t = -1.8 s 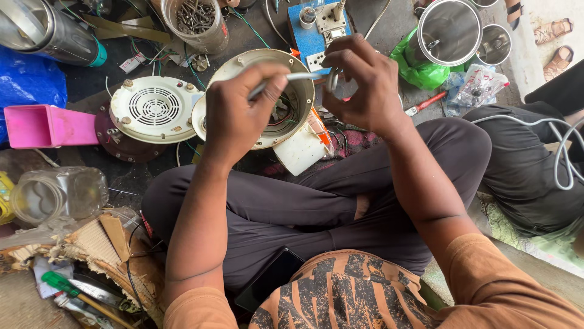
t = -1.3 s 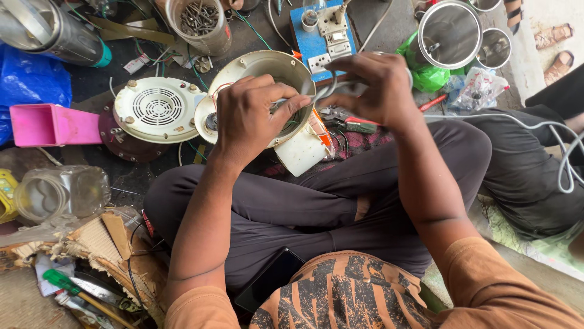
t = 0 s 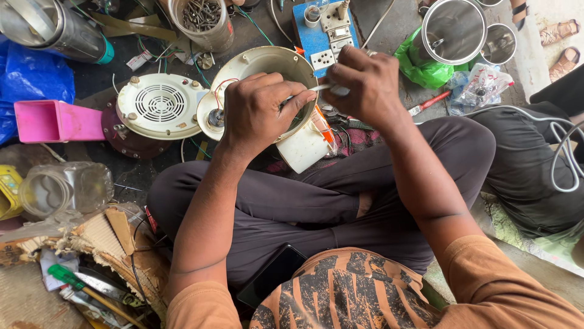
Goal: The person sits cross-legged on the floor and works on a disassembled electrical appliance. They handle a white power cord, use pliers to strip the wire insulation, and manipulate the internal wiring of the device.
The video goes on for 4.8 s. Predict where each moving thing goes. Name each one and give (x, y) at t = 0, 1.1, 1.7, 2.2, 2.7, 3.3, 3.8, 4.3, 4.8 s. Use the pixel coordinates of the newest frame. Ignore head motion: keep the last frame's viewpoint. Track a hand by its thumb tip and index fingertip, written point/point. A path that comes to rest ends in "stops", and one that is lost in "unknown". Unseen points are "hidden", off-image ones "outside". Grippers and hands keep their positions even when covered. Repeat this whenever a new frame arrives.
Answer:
white power cord: (323, 88) (321, 100) (310, 77) (329, 61) (346, 68) (448, 113) (338, 73) (328, 70) (288, 111)
left hand: (313, 98)/(299, 95) (335, 114)/(338, 57) (330, 82)/(304, 68) (356, 61)/(336, 44) (377, 100)/(334, 103) (332, 56)/(332, 56) (320, 89)/(318, 78) (260, 87)/(255, 81) (223, 99)/(228, 90)
right hand: (324, 93)/(329, 78) (333, 102)/(341, 91) (340, 57)/(344, 53) (352, 65)/(348, 50) (354, 61)/(349, 49) (350, 84)/(365, 37) (341, 70)/(353, 62) (353, 80)/(365, 72) (317, 124)/(317, 119)

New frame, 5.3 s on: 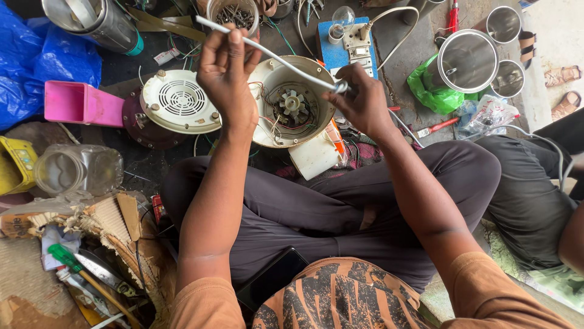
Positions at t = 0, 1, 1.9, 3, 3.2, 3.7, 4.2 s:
white power cord: (334, 87) (341, 144) (300, 165) (307, 135) (307, 121) (310, 106) (309, 108)
left hand: (237, 37)/(237, 27) (259, 91)/(260, 87) (269, 90)/(270, 78) (255, 66)/(253, 61) (239, 65)/(235, 60) (236, 123)/(229, 120) (233, 138)/(224, 134)
right hand: (322, 98)/(340, 78) (358, 119)/(358, 114) (346, 141)/(355, 118) (345, 137)/(350, 134) (328, 131)/(340, 118) (320, 91)/(315, 82) (320, 98)/(314, 89)

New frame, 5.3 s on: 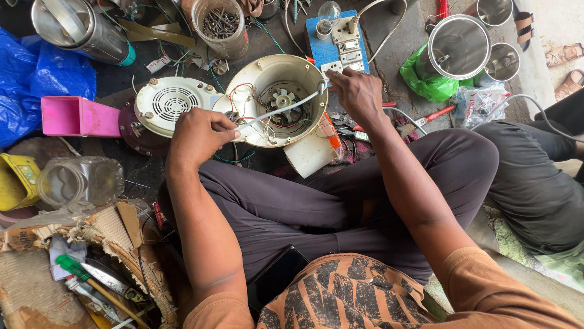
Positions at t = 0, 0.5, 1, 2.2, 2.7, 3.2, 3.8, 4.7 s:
white power cord: (321, 89) (320, 93) (308, 110) (336, 108) (321, 129) (328, 129) (360, 151) (423, 154)
red-handled cutting pliers: (351, 125) (351, 125) (351, 125) (351, 125) (351, 125) (376, 116) (419, 90) (335, 131)
left hand: (236, 135)/(233, 127) (239, 144)/(234, 136) (243, 141)/(239, 137) (272, 104)/(281, 92) (189, 94)/(210, 85) (234, 76)/(231, 45) (298, 97)/(294, 77) (308, 120)/(305, 98)
right hand: (331, 80)/(324, 70) (332, 85)/(325, 71) (319, 96)/(319, 86) (370, 110)/(368, 110) (354, 133)/(368, 107) (365, 126)/(373, 109) (409, 106)/(383, 95) (332, 138)/(343, 136)

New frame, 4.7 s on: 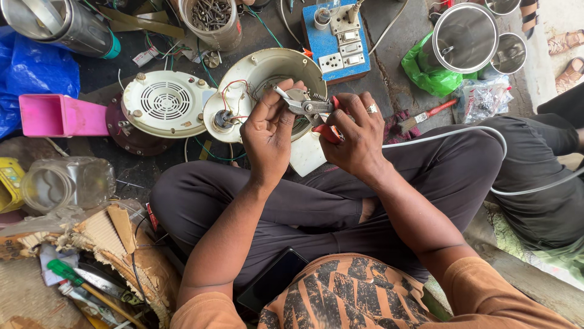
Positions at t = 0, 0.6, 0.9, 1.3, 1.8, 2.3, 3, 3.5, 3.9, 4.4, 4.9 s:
white power cord: (420, 140) (421, 141) (416, 129) (423, 125) (419, 119) (416, 123) (432, 129) (418, 91) (416, 87) stops
left hand: (294, 105)/(290, 80) (272, 96)/(287, 91) (272, 96)/(286, 89) (272, 95)/(285, 89) (272, 98)/(288, 92) (268, 96)/(282, 88) (273, 94)/(279, 86) (272, 92)/(279, 85) (271, 90)/(277, 83) (269, 88)/(275, 80) (267, 82)/(275, 74)
right hand: (322, 125)/(333, 122) (323, 129)/(335, 125) (322, 130)/(333, 125) (321, 127)/(331, 123) (319, 131)/(331, 128) (322, 138)/(335, 129) (337, 132)/(336, 96) (331, 127)/(334, 97) (345, 132)/(332, 94) (334, 126)/(329, 94) (336, 125)/(330, 86)

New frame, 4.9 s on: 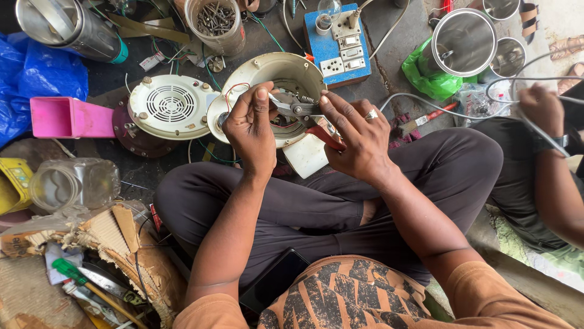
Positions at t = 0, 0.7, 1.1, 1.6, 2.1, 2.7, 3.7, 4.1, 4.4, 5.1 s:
left hand: (261, 93)/(270, 85) (265, 99)/(276, 93) (262, 97)/(275, 89) (268, 99)/(278, 93) (263, 97)/(276, 92) (266, 97)/(278, 92) (262, 100)/(275, 97) (270, 97)/(282, 93) (269, 94)/(281, 92) (266, 94)/(276, 90)
right hand: (330, 134)/(322, 98) (322, 134)/(323, 110) (332, 133)/(324, 107) (329, 135)/(325, 108) (330, 134)/(323, 109) (332, 135)/(324, 105) stops

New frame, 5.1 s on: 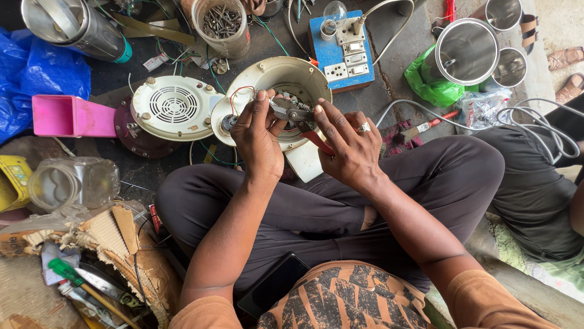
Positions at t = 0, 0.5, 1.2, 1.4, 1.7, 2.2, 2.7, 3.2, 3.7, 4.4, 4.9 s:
white power cord: (406, 101) (407, 102) (406, 101) (404, 101) (405, 101) (404, 100) (407, 105) (413, 114) (419, 118) (427, 119) (438, 122)
red-handled cutting pliers: (305, 121) (301, 122) (300, 121) (298, 122) (303, 121) (306, 121) (319, 115) (327, 111) (330, 110) (333, 108) (337, 110)
left hand: (260, 97)/(270, 92) (256, 97)/(268, 94) (255, 97)/(264, 93) (252, 97)/(263, 95) (254, 95)/(267, 93) (264, 94)/(276, 85) (282, 96)/(288, 75) (297, 96)/(294, 74) (301, 95)/(296, 79) (303, 92)/(296, 76) (302, 103)/(296, 86)
right hand: (323, 137)/(317, 108) (319, 135)/(311, 108) (312, 134)/(311, 108) (310, 136)/(309, 108) (327, 144)/(314, 106) (331, 141)/(321, 104) (332, 135)/(332, 98) (337, 135)/(343, 95) (344, 138)/(348, 94) (346, 130)/(353, 90) (342, 136)/(358, 84)

